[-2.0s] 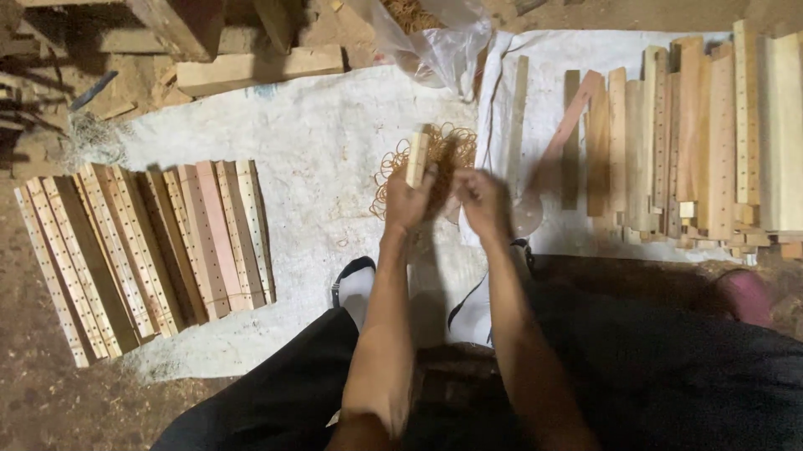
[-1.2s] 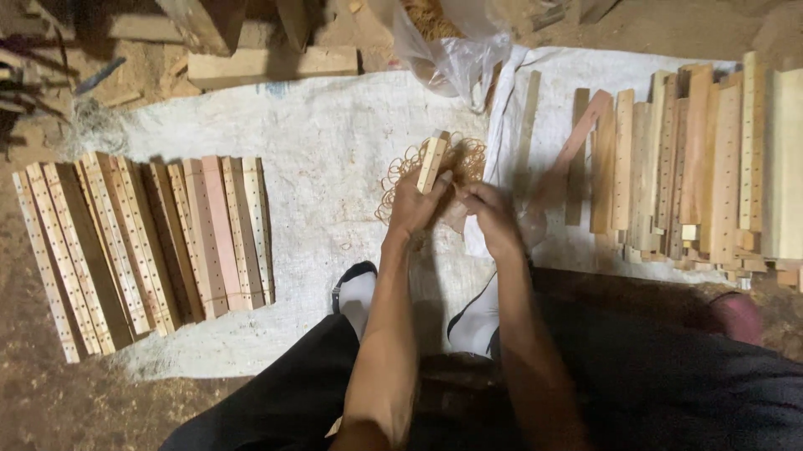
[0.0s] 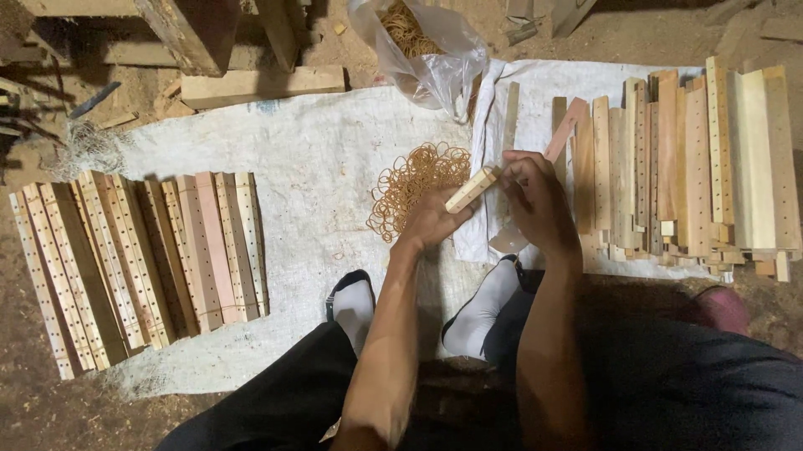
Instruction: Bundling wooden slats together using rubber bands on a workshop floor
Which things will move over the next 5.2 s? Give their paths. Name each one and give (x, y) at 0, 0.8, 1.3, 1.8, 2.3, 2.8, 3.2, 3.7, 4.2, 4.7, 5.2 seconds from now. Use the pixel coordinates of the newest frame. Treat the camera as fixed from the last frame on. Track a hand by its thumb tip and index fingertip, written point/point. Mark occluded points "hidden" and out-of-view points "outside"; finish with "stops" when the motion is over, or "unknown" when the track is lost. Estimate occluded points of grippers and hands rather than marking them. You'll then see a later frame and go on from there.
pale wooden slat bundle: (452, 210) (447, 214) (450, 181) (464, 178) (467, 195) (490, 189) (504, 186) (491, 189) (476, 183) (422, 174) (494, 184)
tan rubber band: (493, 174) (475, 154) (463, 166) (477, 156) (510, 169) (509, 173) (508, 172) (507, 171) (485, 160) (332, 172) hidden
left hand: (474, 214)/(469, 214) (470, 208)/(460, 211) (473, 179)/(471, 180) (489, 185)/(488, 178) (492, 199)/(487, 185) (499, 192)/(505, 190) (512, 205)/(509, 193) (507, 199)/(502, 194) (498, 197)/(497, 192) (354, 150)/(385, 161) (494, 220)/(505, 165)
right hand: (501, 181)/(505, 184) (502, 176)/(498, 184) (475, 184)/(482, 199) (524, 163)/(545, 134) (497, 174)/(516, 145) (481, 186)/(495, 161) (506, 171)/(518, 146) (491, 179)/(498, 161) (497, 183)/(524, 138) (479, 185)/(502, 158) (487, 178)/(511, 162)

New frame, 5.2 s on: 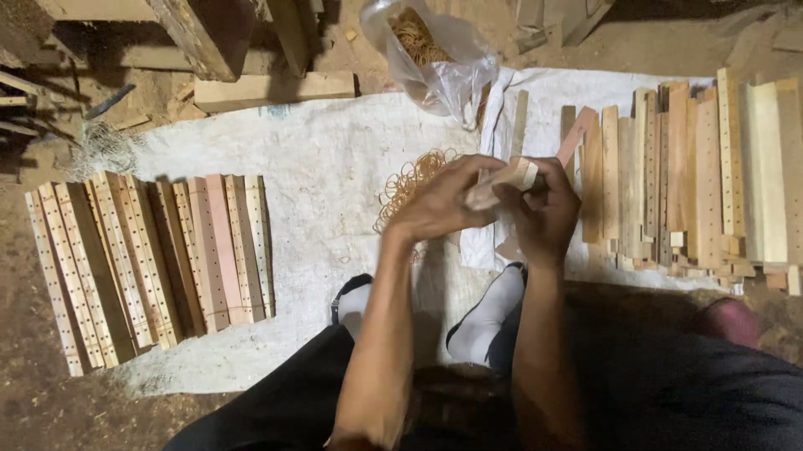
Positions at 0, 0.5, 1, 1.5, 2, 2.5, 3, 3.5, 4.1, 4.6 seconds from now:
pale wooden slat bundle: (494, 188) (523, 179) (407, 155) (356, 191) (368, 192) (342, 212) (337, 211) (325, 193) (344, 211) (338, 218)
tan rubber band: hidden hidden hidden hidden hidden (281, 226) (273, 240) (276, 235) (278, 230) hidden
tan rubber band: hidden hidden hidden hidden (404, 183) (374, 177) (367, 185) (326, 172) (380, 185) (363, 188)
left hand: (494, 225)/(506, 168) (517, 206)/(519, 175) (440, 145)/(440, 136) (378, 184)/(377, 176) (375, 193)/(374, 179) (379, 219)/(381, 201) (369, 209)/(369, 196) (342, 169)/(338, 163) (373, 215)/(371, 202) (349, 219)/(347, 205)
right hand: (487, 182)/(512, 166) (517, 168)/(545, 150) (471, 153)/(465, 152) (399, 225)/(409, 222) (412, 180)/(411, 184) (376, 186)/(380, 187) (373, 201)/(381, 207) (398, 197)/(395, 197) (366, 196)/(374, 175) (360, 185)/(378, 195)

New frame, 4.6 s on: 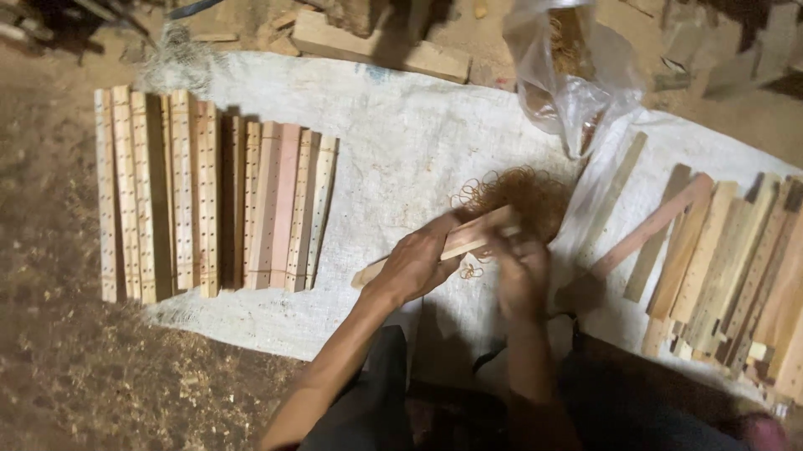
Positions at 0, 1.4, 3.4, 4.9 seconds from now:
pale wooden slat bundle: (439, 247) (243, 193) (402, 245) (402, 245)
pink wooden slat: (650, 227) (650, 227) hidden (626, 226)
brown wooden slat: (656, 233) (656, 233) hidden (613, 252)
left hand: (458, 260)/(459, 240) (263, 252)/(248, 224) (606, 275)/(593, 255) (634, 278)/(632, 288)
right hand: (489, 233)/(505, 251) (264, 263)/(257, 244) (582, 208)/(595, 211) (619, 299)/(634, 284)

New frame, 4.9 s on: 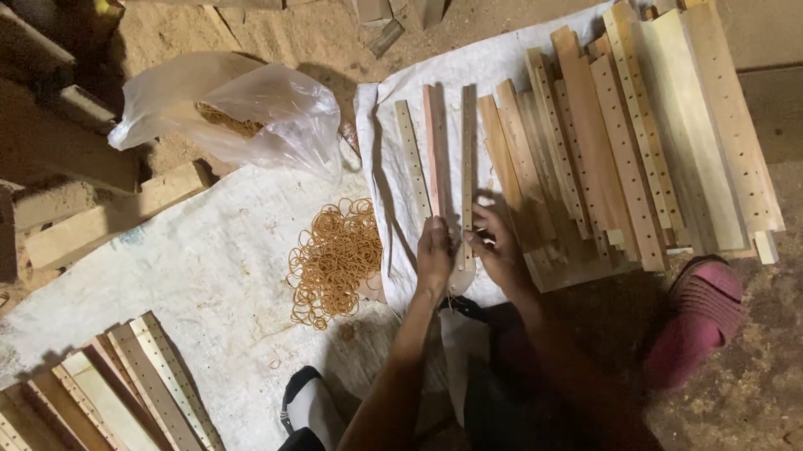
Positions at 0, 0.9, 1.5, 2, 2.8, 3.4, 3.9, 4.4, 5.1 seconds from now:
pink wooden slat: (435, 157) (424, 174) (409, 227) (379, 212) (368, 214) (371, 208) (374, 201) (335, 321) (176, 358)
brown wooden slat: (468, 175) (442, 141) (407, 161) (388, 195) (378, 199) (379, 193) (383, 187) (360, 273) (189, 322)
left hand: (441, 218)/(458, 223) (400, 208)/(404, 184) (382, 191)/(374, 182) (319, 150)/(328, 150) (296, 154)/(304, 147) (308, 145)/(301, 118) (321, 130)/(308, 105) (201, 166)/(260, 133) (29, 338)/(16, 307)
right hand: (468, 234)/(477, 206) (482, 215)/(474, 184) (443, 223)/(449, 196) (436, 261)/(437, 229) (426, 270)/(428, 235) (419, 266)/(422, 232) (435, 267)/(435, 233) (404, 333)/(375, 304) (290, 355)/(273, 323)

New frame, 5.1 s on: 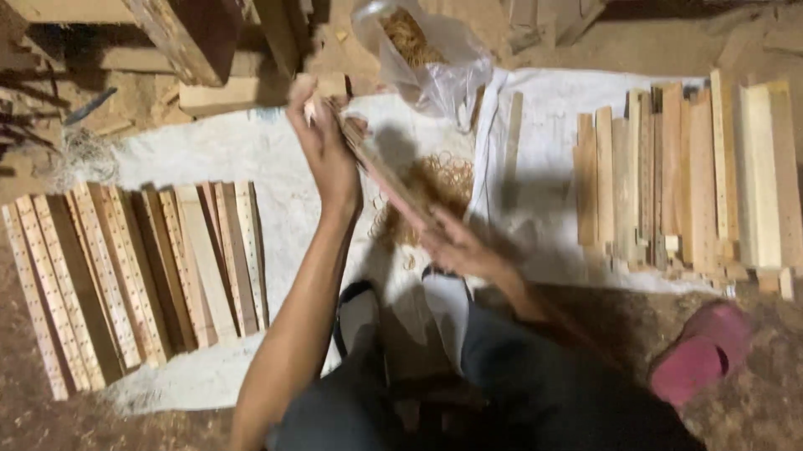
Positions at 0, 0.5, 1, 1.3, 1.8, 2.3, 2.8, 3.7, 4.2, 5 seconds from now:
pink wooden slat: (380, 182) (358, 220) (366, 203) (380, 192) (404, 215) (404, 218) (404, 208) (412, 216) (416, 200) (412, 205)
brown wooden slat: (381, 169) (361, 213) (373, 200) (389, 189) (411, 217) (411, 220) (413, 209) (412, 221) (423, 200) (394, 191)
tan rubber band: hidden hidden hidden hidden (435, 172) (437, 176) (420, 201) (460, 184) (432, 193) hidden
left hand: (323, 106)/(317, 84) (340, 168)/(314, 169) (397, 179)/(393, 186) (407, 187)/(401, 193) (424, 225)/(417, 217) (423, 225)/(419, 218) (423, 206)/(419, 202) (435, 224)/(429, 219) (440, 204)/(432, 197) (343, 174)/(362, 179)
right hand: (427, 237)/(414, 212) (390, 271)/(388, 256) (416, 207)/(408, 201) (426, 204)/(428, 205) (440, 162)/(437, 161) (443, 187)/(444, 188) (429, 216)/(433, 222) (443, 193)/(453, 158) (452, 196)/(452, 194) (461, 217)/(468, 186)

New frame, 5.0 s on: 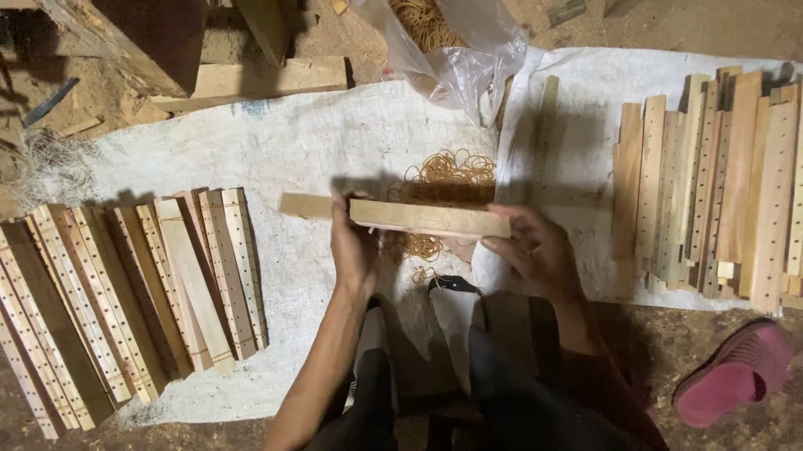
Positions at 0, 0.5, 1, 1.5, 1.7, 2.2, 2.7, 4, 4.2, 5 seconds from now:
pink wooden slat: (424, 231) (443, 252) (462, 240) (442, 239) (411, 229) (395, 233) (426, 229) (466, 240) (456, 241) (404, 226)
brown wooden slat: (401, 214) (430, 246) (444, 239) (429, 237) (400, 225) (384, 231) (416, 226) (454, 238) (445, 239) (392, 225)
tan rubber band: hidden hidden hidden hidden hidden hidden (469, 192) (449, 240) (460, 226) (418, 222)
left hand: (336, 195)/(360, 196) (468, 281)/(459, 213) (456, 256)/(444, 244) (440, 250)/(435, 237) (430, 224)/(421, 217) (416, 219)/(403, 238) (447, 222)/(437, 230) (464, 257)/(456, 258) (460, 253)/(454, 238) (424, 213)/(421, 207)
right hand: (486, 246)/(493, 205) (466, 252)/(473, 216) (443, 248)/(455, 215) (430, 245)/(434, 215) (460, 206)/(458, 181) (453, 222)/(454, 218) (479, 198)/(478, 202) (439, 254)/(440, 222) (461, 250)/(470, 205) (469, 239)/(468, 192)

